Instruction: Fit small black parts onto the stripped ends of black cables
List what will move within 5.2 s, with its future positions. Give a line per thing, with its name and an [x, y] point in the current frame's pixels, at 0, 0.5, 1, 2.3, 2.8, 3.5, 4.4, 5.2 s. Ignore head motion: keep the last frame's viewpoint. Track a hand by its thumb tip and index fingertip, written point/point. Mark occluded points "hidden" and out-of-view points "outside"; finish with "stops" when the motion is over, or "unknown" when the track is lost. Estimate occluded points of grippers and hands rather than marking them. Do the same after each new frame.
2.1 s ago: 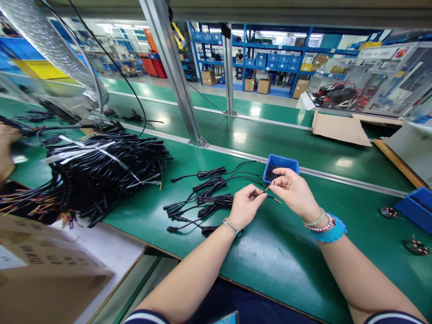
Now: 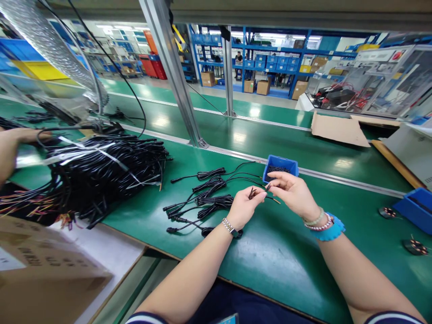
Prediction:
pair of coiled black cables: [217, 205] [231, 221] [306, 208] [279, 146] stops
coiled black cable: [212, 231] [212, 231] [212, 231] [210, 216] [197, 228] [185, 230] [194, 227] [192, 226]
left hand: [266, 193]/[264, 199] [263, 176]/[271, 178] [251, 193]/[252, 179] [273, 228]/[272, 231] [260, 181]/[262, 182] [257, 180]/[258, 183] [262, 186]/[263, 189] [262, 185]/[264, 190]
right hand: [270, 187]/[266, 176] [253, 195]/[247, 193] [319, 131]/[316, 142] [309, 156]/[310, 157] [280, 174]/[277, 176] [277, 169]/[278, 171] [266, 181]/[265, 182] [267, 172]/[264, 173]

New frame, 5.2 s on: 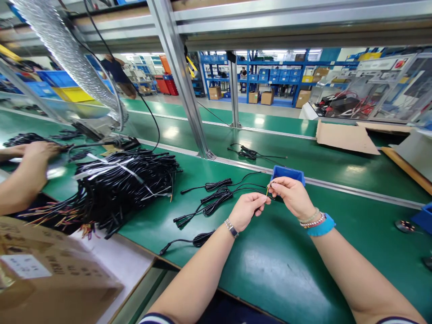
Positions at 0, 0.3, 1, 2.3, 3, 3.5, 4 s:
left hand: [268, 197]/[270, 203] [267, 197]/[270, 202] [266, 196]/[265, 200] [264, 195]/[260, 198] [263, 194]/[262, 198] [251, 185]/[250, 182] [248, 187]/[251, 181]
right hand: [273, 185]/[270, 185] [270, 190]/[268, 190] [272, 185]/[269, 184] [273, 183]/[272, 188] [265, 191]/[262, 194] [269, 204]/[266, 208] [266, 216]/[266, 220]

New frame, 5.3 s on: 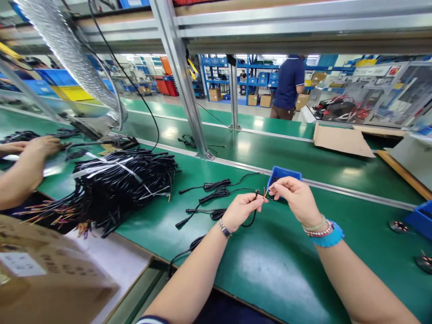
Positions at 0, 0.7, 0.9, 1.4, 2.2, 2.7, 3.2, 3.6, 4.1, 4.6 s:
left hand: [264, 200]/[262, 210] [264, 201]/[262, 210] [264, 200]/[261, 209] [261, 196]/[260, 202] stops
right hand: [276, 185]/[273, 188] [271, 190]/[269, 193] [269, 195]/[268, 198] [277, 190]/[273, 190] [276, 188]/[273, 191] [276, 187]/[275, 190] [277, 181]/[277, 182] [267, 182]/[266, 180] stops

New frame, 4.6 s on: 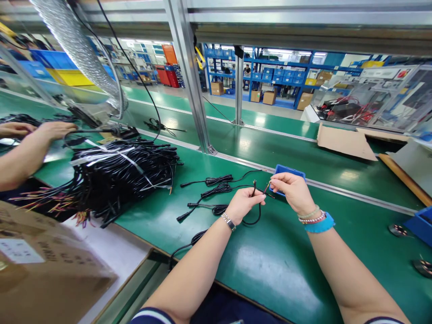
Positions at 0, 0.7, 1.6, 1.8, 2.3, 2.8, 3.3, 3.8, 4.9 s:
coiled black cable: [198, 238] [197, 238] [197, 238] [197, 239] [197, 238] [197, 238] [201, 242] [258, 240] [253, 152]
coiled black cable: [220, 210] [219, 210] [217, 210] [218, 210] [218, 210] [218, 210] [220, 214] [264, 226] [253, 151]
coiled black cable: [217, 190] [217, 190] [217, 190] [217, 190] [217, 190] [217, 190] [217, 190] [217, 190] [208, 203]
left hand: [267, 196]/[263, 199] [265, 194]/[262, 197] [265, 193]/[260, 195] [265, 194]/[260, 196] [267, 197]/[263, 199] [267, 198]/[264, 200] [270, 196]/[270, 202] [279, 168]/[284, 158] [267, 211]/[265, 212]
right hand: [272, 181]/[271, 180] [279, 186]/[278, 189] [274, 184]/[272, 184] [272, 185]/[271, 185] [272, 183]/[271, 183] [266, 190]/[264, 179] [274, 187]/[270, 189] [264, 184]/[267, 196] [309, 164]/[312, 165]

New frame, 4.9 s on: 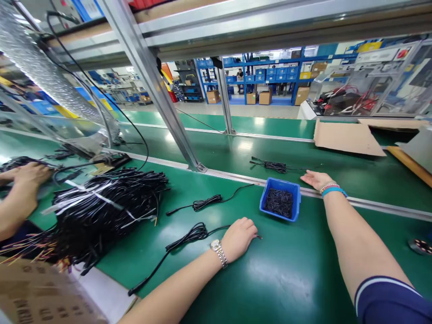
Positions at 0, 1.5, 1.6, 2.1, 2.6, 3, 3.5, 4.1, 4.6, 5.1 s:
coiled black cable: [188, 237] [190, 251] [190, 252] [186, 256] [188, 253] [188, 255] stops
left hand: [258, 237]/[257, 237] [249, 216]/[251, 214] [249, 216]/[251, 213] [251, 221]/[250, 221] [252, 223]/[251, 222] [252, 224]/[251, 223] [248, 218]/[248, 219] [248, 220]/[248, 220] [247, 217]/[244, 217] [247, 217]/[243, 217]
right hand: [305, 170]/[309, 173] [277, 199]/[276, 199] [277, 200]/[276, 199] [258, 206]/[257, 204] [257, 209]/[256, 208] [257, 209]/[257, 208] [254, 210]/[254, 209] stops

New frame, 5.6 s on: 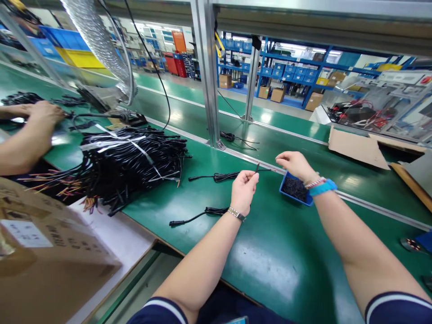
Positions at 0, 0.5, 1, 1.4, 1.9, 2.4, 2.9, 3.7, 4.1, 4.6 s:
coiled black cable: [225, 176] [227, 177] [234, 190] stops
right hand: [276, 164]/[274, 164] [266, 166]/[267, 165] [281, 187]/[276, 189] [290, 180]/[285, 181] [293, 187]/[291, 188] [298, 182]/[294, 181] [291, 179]/[291, 179] [287, 183]/[288, 180] [292, 181]/[290, 179] [292, 182]/[289, 180]

